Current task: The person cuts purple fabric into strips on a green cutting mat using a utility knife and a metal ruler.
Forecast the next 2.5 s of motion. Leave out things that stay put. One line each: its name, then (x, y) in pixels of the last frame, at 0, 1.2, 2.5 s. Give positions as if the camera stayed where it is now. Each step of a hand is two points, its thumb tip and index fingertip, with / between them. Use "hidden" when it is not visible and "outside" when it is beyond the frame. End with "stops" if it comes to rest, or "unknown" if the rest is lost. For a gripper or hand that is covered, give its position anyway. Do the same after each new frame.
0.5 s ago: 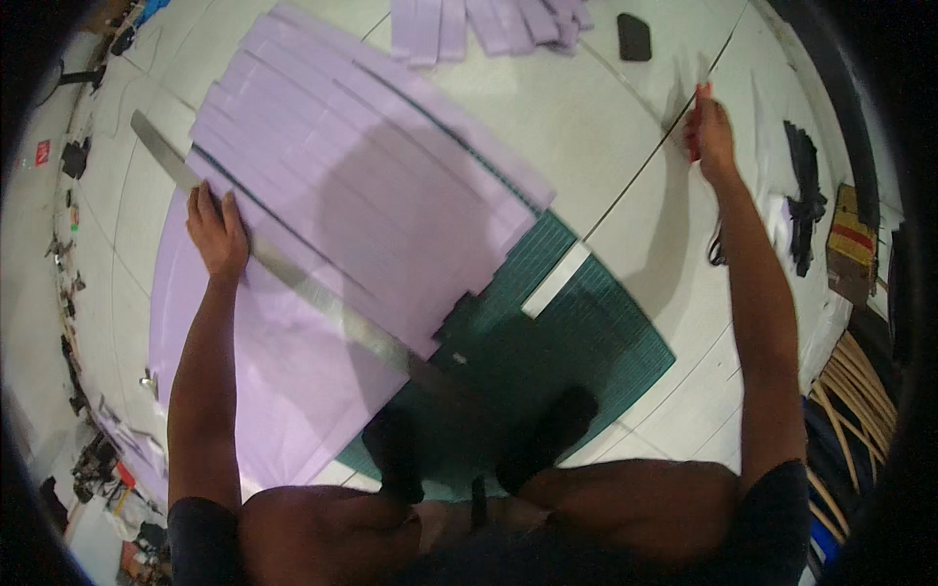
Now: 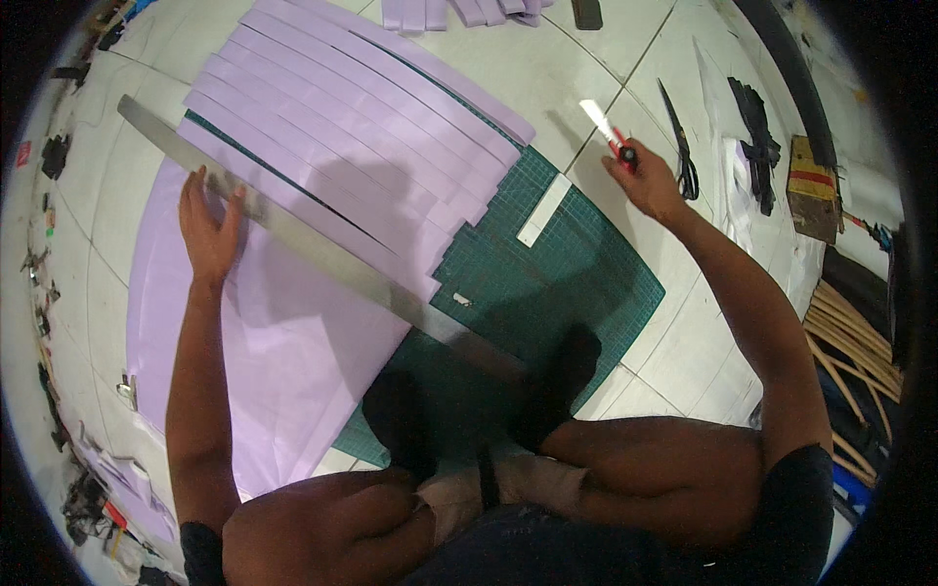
red utility knife: (613, 138) (584, 176) (504, 208)
long metal ruler: (315, 248) hidden (308, 230)
short white template strip: (544, 209) (537, 226) (466, 262)
right hand: (606, 158)/(620, 154) (553, 208)/(565, 191) (481, 241)/(495, 225)

